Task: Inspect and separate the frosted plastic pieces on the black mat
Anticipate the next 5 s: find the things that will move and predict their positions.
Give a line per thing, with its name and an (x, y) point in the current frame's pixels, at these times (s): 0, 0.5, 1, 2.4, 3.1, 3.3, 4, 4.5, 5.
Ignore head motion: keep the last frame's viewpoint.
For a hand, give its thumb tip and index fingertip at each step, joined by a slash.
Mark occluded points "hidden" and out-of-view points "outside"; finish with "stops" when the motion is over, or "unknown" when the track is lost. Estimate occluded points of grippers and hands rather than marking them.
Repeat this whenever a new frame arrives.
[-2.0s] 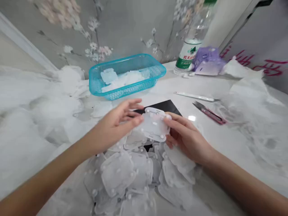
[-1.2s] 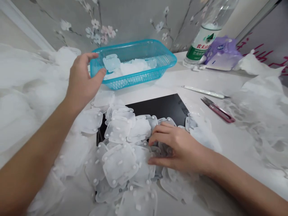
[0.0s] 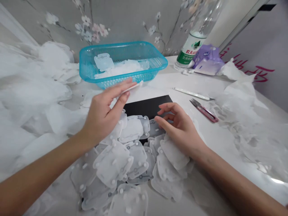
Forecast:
frosted plastic piece with pegs: (130, 89) (141, 114) (146, 129) (143, 131) (144, 131) (144, 130) (144, 127) (143, 122) (142, 117)
left hand: (131, 94)/(138, 85) (141, 101)/(147, 102) (136, 133)/(154, 111) (132, 129)/(150, 122) (134, 122)/(147, 120) (134, 121)/(147, 117) (138, 113)/(137, 122) (137, 110)/(139, 118) (133, 106)/(137, 108)
right hand: (156, 117)/(159, 109) (155, 118)/(155, 117) (164, 126)/(169, 131) (158, 126)/(164, 131) (158, 126)/(164, 132) (159, 126)/(165, 132) (160, 123)/(165, 130) (156, 131)/(160, 140) (154, 125)/(156, 133)

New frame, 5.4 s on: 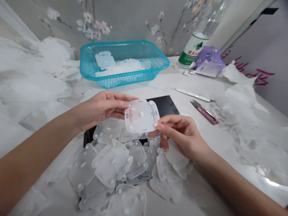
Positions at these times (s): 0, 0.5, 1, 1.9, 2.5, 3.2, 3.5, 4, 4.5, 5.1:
frosted plastic piece with pegs: (142, 116) (142, 117) (146, 107) (143, 115) (143, 115) (143, 115) (143, 115) (142, 114) (95, 67) (102, 70)
frosted plastic piece with pegs: hidden hidden (130, 132) (130, 132) (130, 132) (130, 132) (130, 132) (130, 132) (130, 132) (137, 129)
left hand: (133, 105)/(140, 102) (133, 107)/(140, 105) (132, 106)/(130, 104) (129, 108)/(134, 101) (130, 108)/(134, 101) (129, 109)/(134, 101) (130, 112)/(135, 102) (130, 115)/(132, 103) (97, 75)/(86, 67) (98, 79)/(89, 70)
right hand: (155, 126)/(154, 131) (155, 127)/(154, 132) (160, 117)/(157, 119) (161, 119)/(164, 111) (160, 120)/(164, 111) (159, 120)/(163, 111) (160, 120)/(162, 111) (161, 117)/(162, 112) (145, 144)/(134, 133) (154, 127)/(152, 131)

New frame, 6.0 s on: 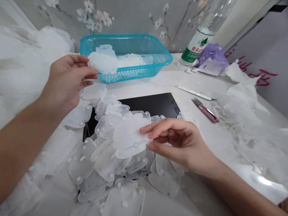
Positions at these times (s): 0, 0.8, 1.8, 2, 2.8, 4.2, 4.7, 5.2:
frosted plastic piece with pegs: (132, 136) (131, 135) (141, 132) (143, 130) (139, 127) (138, 127) hidden hidden
left hand: (98, 72)/(90, 63) (105, 73)/(99, 66) (127, 132)/(136, 126) (130, 132)/(132, 126) (119, 137)/(140, 120) (125, 132)/(134, 131) unknown
right hand: (149, 149)/(150, 142) (146, 150)/(142, 123) (156, 122)/(157, 124) (157, 121)/(161, 125) (152, 133)/(151, 106) (149, 132)/(149, 111) (154, 117)/(154, 105) (145, 136)/(144, 137)

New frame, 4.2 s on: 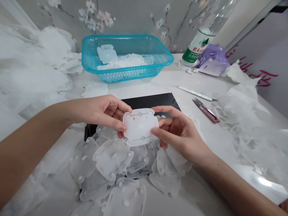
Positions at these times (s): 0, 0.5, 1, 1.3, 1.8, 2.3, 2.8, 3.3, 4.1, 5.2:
frosted plastic piece with pegs: hidden (138, 121) (138, 121) (134, 124) (156, 119) (151, 125) (148, 126) (148, 122) (148, 115) (93, 42)
right hand: (151, 131)/(151, 111) (156, 117)/(156, 105) (146, 135)/(145, 137) (164, 133)/(160, 134) (168, 111)/(168, 109) (164, 120)/(167, 115) (171, 114)/(166, 114) (163, 121)/(161, 111) (158, 122)/(163, 101) (162, 115)/(159, 112)

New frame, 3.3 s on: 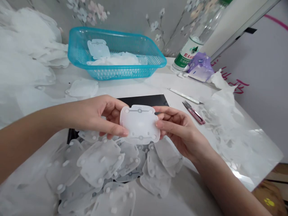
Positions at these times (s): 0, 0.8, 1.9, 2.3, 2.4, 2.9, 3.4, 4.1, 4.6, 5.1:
frosted plastic piece with pegs: (140, 124) (140, 116) (82, 34) (94, 56) stops
frosted plastic piece with pegs: hidden hidden (127, 128) (127, 128) (127, 128) (126, 127) (132, 121) (137, 117) (141, 124) (139, 122)
left hand: (128, 134)/(127, 131) (129, 119)/(139, 99) (90, 60)/(81, 37) (120, 106)/(125, 105) (121, 115)/(127, 114) (127, 126)/(129, 118) (133, 109)/(130, 114) (129, 107)/(128, 113) (131, 120)/(134, 117) (130, 119)/(126, 119)
right hand: (155, 123)/(153, 112) (150, 124)/(155, 103) (154, 117)/(151, 114) (140, 137)/(134, 123) (139, 139)/(131, 124) (139, 143)/(128, 132) (143, 128)/(142, 129) (151, 120)/(150, 121) (151, 129)/(152, 129) (151, 125)/(155, 106)

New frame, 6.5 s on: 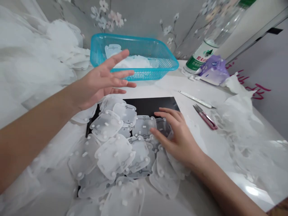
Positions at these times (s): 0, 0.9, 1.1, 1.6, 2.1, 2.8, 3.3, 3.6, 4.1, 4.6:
frosted plastic piece with pegs: (144, 127) (152, 118) (152, 118) (152, 116) (151, 117) (153, 115) (142, 92) hidden hidden hidden
frosted plastic piece with pegs: (162, 127) (162, 127) (162, 127) (162, 127) (162, 127) (162, 127) (162, 127) (162, 127) (159, 128) (155, 123)
left hand: (127, 81)/(129, 53) (142, 121)/(137, 126) (142, 120)/(133, 127) (140, 116)/(148, 103) (139, 122)/(142, 115) (140, 113)/(141, 115) (136, 85)/(141, 82) (117, 60)/(115, 43) (141, 108)/(147, 101) (145, 122)/(146, 123)
right hand: (152, 128)/(154, 116) (165, 117)/(165, 118) (165, 116)/(165, 118) (162, 120)/(167, 107) (161, 122)/(163, 117) (167, 116)/(165, 120) (164, 121)/(162, 115) (165, 126)/(161, 119) (169, 121)/(168, 118) (166, 119)/(168, 108)

